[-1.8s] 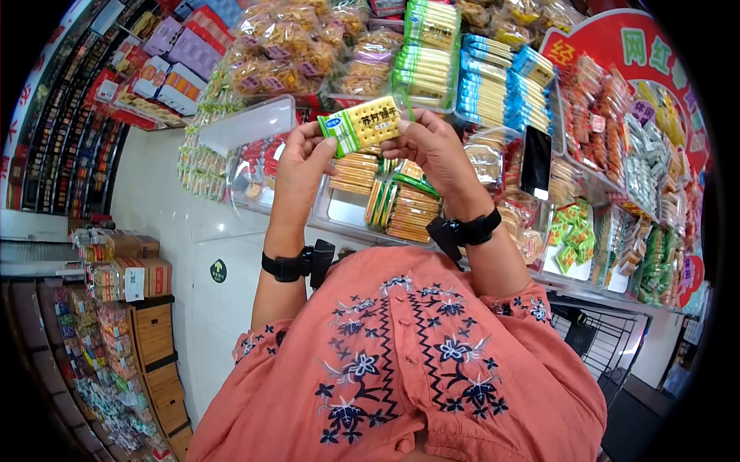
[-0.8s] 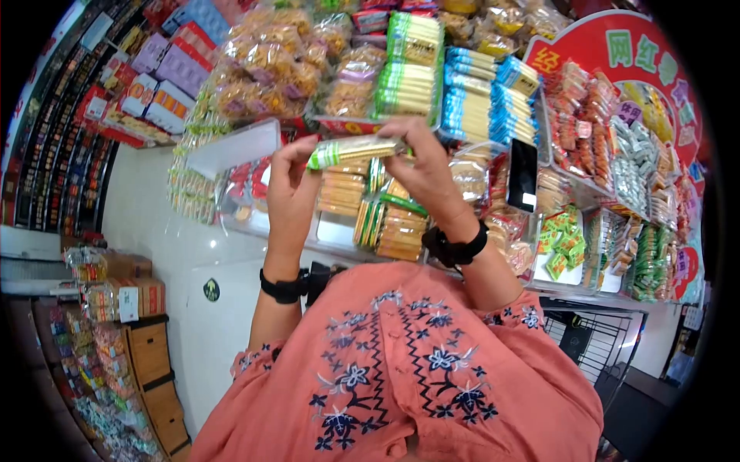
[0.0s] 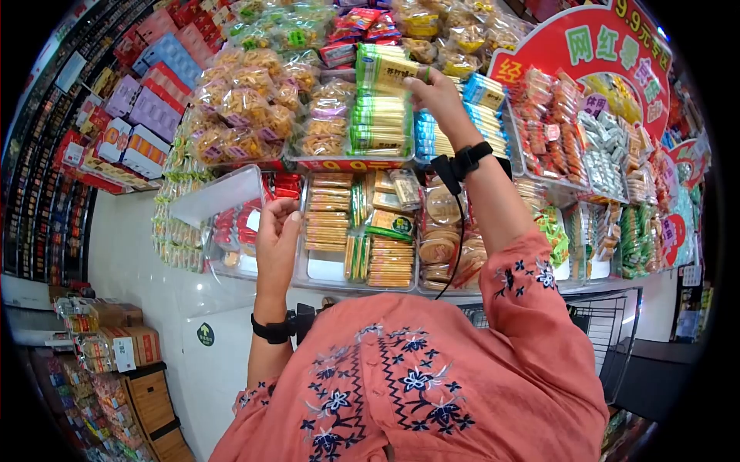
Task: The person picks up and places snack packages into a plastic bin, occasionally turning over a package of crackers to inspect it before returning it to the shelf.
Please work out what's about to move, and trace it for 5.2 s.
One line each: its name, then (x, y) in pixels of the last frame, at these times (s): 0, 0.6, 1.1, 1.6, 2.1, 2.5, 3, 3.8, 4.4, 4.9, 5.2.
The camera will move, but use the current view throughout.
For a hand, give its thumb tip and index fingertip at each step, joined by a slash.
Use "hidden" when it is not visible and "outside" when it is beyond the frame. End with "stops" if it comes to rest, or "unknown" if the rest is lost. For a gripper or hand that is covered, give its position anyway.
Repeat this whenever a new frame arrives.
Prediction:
light green soda cracker pack: (391, 75) (383, 87) stops
silver soda cracker pack: (406, 188) (406, 188) (406, 188) (406, 188) (406, 188) (406, 188) (406, 188) (406, 188) (403, 181) (389, 180) (390, 200)
left hand: (296, 215)/(293, 202) (289, 217)/(286, 207) (296, 220)/(295, 211) (302, 229)/(301, 220) (283, 260)/(284, 251) (273, 283)/(282, 283) (233, 316)/(264, 320) (226, 313)/(253, 319) (283, 326)/(295, 322) (314, 297)/(325, 293) (335, 269)/(344, 265)
right hand: (406, 78)/(410, 82) (394, 87)/(404, 87) (395, 92)/(414, 80) (392, 97)/(415, 71) (398, 89)/(406, 78) (436, 171)/(428, 157) (353, 309)/(354, 300) (340, 339)/(344, 330) (406, 200)/(407, 191) (402, 195)/(407, 188) (415, 201)/(414, 203)

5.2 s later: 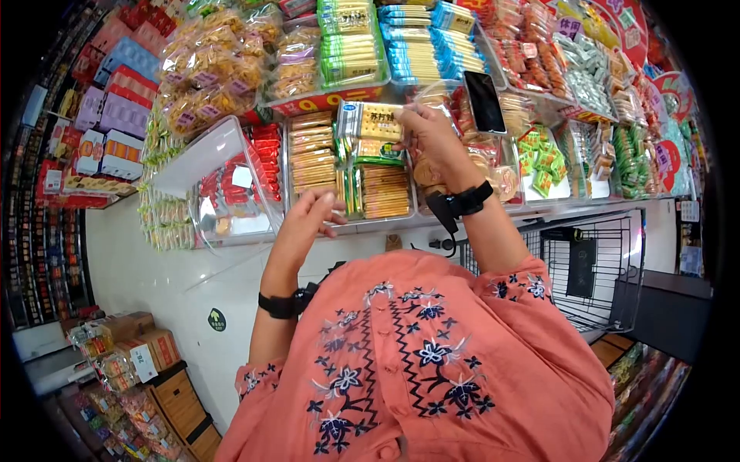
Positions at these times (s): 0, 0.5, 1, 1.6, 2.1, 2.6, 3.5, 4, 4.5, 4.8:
silver soda cracker pack: (372, 121) (375, 135) (372, 171) (352, 202) (355, 208) (355, 205) (353, 199) (354, 201) stops
left hand: (326, 195)/(335, 193) (338, 155)/(349, 152) (345, 172)/(353, 168) (331, 193)/(336, 191) (333, 197)/(339, 198) (333, 192)/(339, 196) (331, 189)/(337, 188) (332, 192)/(338, 192) (331, 195)/(337, 196) (331, 199)/(336, 198)
right hand: (399, 111)/(398, 115) (407, 122)/(398, 126) (400, 151)/(397, 160) (381, 134)/(382, 124) (379, 119)/(373, 110) (376, 117)/(373, 105) (380, 101)/(375, 97) stops

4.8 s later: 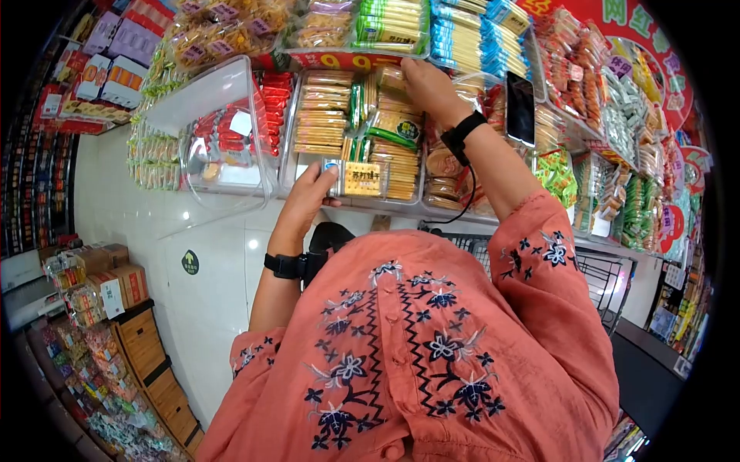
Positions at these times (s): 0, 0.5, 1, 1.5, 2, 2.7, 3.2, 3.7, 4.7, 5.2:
silver soda cracker pack: (356, 178) (354, 178) (358, 177) (358, 175) (359, 173) (366, 161) (371, 120) (390, 95) (385, 112) (405, 122)
left hand: (335, 168)/(340, 167) (332, 167)/(338, 168) (336, 166)/(341, 166) (337, 165)/(342, 164) (339, 161)/(344, 162) (345, 149)/(349, 146) (352, 113)/(353, 108) (374, 83)/(366, 78) (364, 98)/(366, 98) (361, 105)/(361, 104)
right hand: (410, 76)/(407, 68) (407, 94)/(405, 89) (395, 142)/(394, 117) (397, 107)/(395, 98) (399, 100)/(398, 90) (414, 79)/(408, 73) (431, 90)/(427, 85) (424, 147)/(422, 144) (411, 148)/(412, 138) (437, 136)/(428, 132)

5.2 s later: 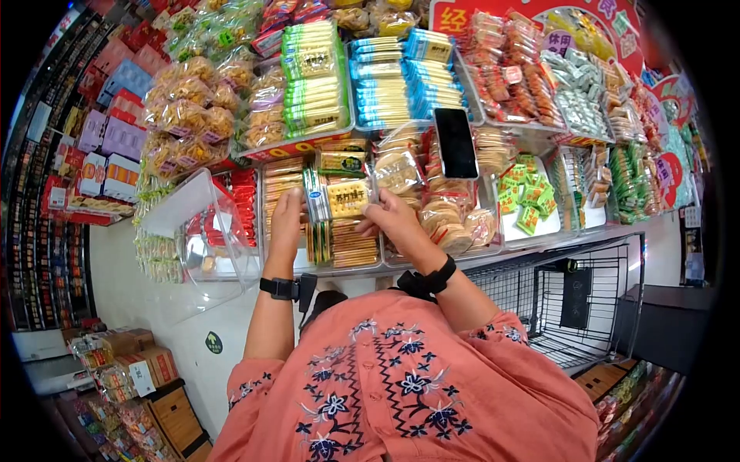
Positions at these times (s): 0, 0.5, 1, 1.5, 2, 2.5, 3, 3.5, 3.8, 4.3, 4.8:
silver soda cracker pack: (341, 199) (366, 193) (371, 183) (379, 176) (385, 176) (384, 177) (378, 200) (397, 210) (399, 212) (391, 213) (389, 201)
dark green cracker pack: hidden hidden hidden (330, 185) (336, 177) (338, 187) (331, 187) (339, 185) (341, 186) (346, 186) (289, 170)
left hand: (302, 194)/(305, 190) (349, 220)/(333, 185) (338, 216)/(330, 186) (327, 207)/(327, 188) (323, 186)/(322, 170) (324, 177)/(326, 175) (349, 208)/(353, 210) (324, 191)/(308, 170) (325, 199)/(318, 169) (334, 185)/(330, 188) (269, 182)/(275, 179)
right hand: (366, 205)/(361, 202) (394, 201)/(386, 197) (399, 193)/(391, 189) (405, 190)/(398, 182) (413, 190)/(405, 181) (411, 191)/(404, 182) (400, 207)/(392, 199) (418, 215)/(412, 208) (420, 218)/(414, 212) (412, 217)/(407, 211) (410, 205)/(404, 198)

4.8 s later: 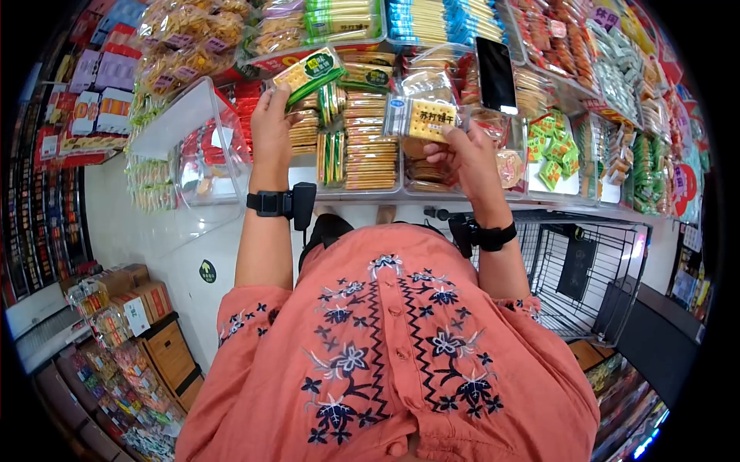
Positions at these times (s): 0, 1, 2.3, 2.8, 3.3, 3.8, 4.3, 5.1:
silver soda cracker pack: (423, 119) (390, 139) (362, 140) (361, 139) (354, 154) (352, 163) stops
dark green cracker pack: (308, 74) (362, 100) stops
dark green cracker pack: hidden hidden (294, 147) (293, 132) (319, 131) (330, 130) (332, 130) (311, 129)
left hand: (283, 86)/(290, 85) (323, 111)/(316, 99) (290, 154)/(285, 140) (287, 141)/(280, 130) (297, 122)/(308, 118) (308, 120)/(321, 117) (306, 121)/(323, 119) (296, 131)/(297, 119)
right hand: (448, 127)/(439, 118) (422, 133)/(411, 130) (396, 131)/(387, 127) (394, 131)/(386, 129) (388, 136)/(380, 139) (384, 141)/(373, 142) stops

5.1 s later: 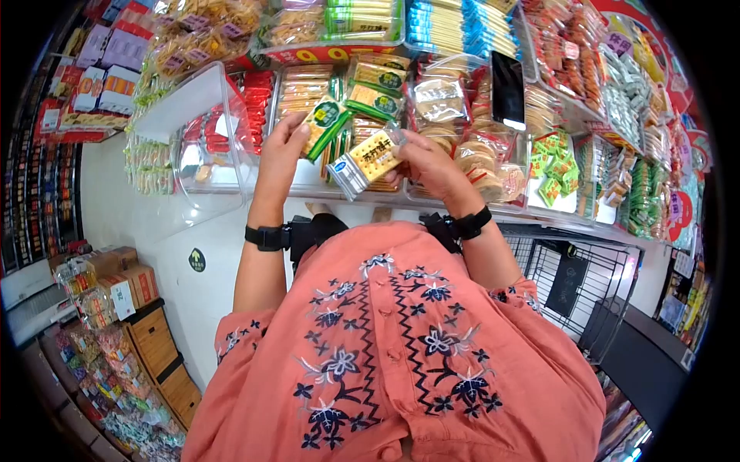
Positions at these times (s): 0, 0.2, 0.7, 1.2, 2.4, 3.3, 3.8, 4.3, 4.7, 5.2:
silver soda cracker pack: (367, 162) (382, 145) (473, 138) (492, 149) (487, 152) (473, 156) stops
clear plastic bin lid: (187, 144) (187, 144) (187, 144) (187, 144) (187, 144) (183, 160) (185, 146) (187, 131) stops
dark green cracker pack: (323, 125) (314, 128) (308, 138) (298, 147) (302, 147) (276, 161) (276, 161) (276, 161) (276, 161) (295, 154)
left hand: (306, 126)/(307, 114) (300, 130)/(300, 118) (291, 140)/(292, 127) (286, 150)/(284, 139) (294, 154)/(297, 140) (169, 248)/(190, 239) (143, 225)/(157, 221) (148, 206)/(159, 201) (224, 230)/(230, 217) (297, 175)/(291, 155)
right hand: (398, 148)/(384, 140) (413, 140)/(401, 129) (502, 150)/(492, 134) (513, 158)/(513, 149) (512, 170)/(514, 159) (229, 194)/(246, 175) (224, 198)/(235, 191) (207, 191)/(223, 176) (294, 202)/(300, 200) (395, 216)/(414, 213)

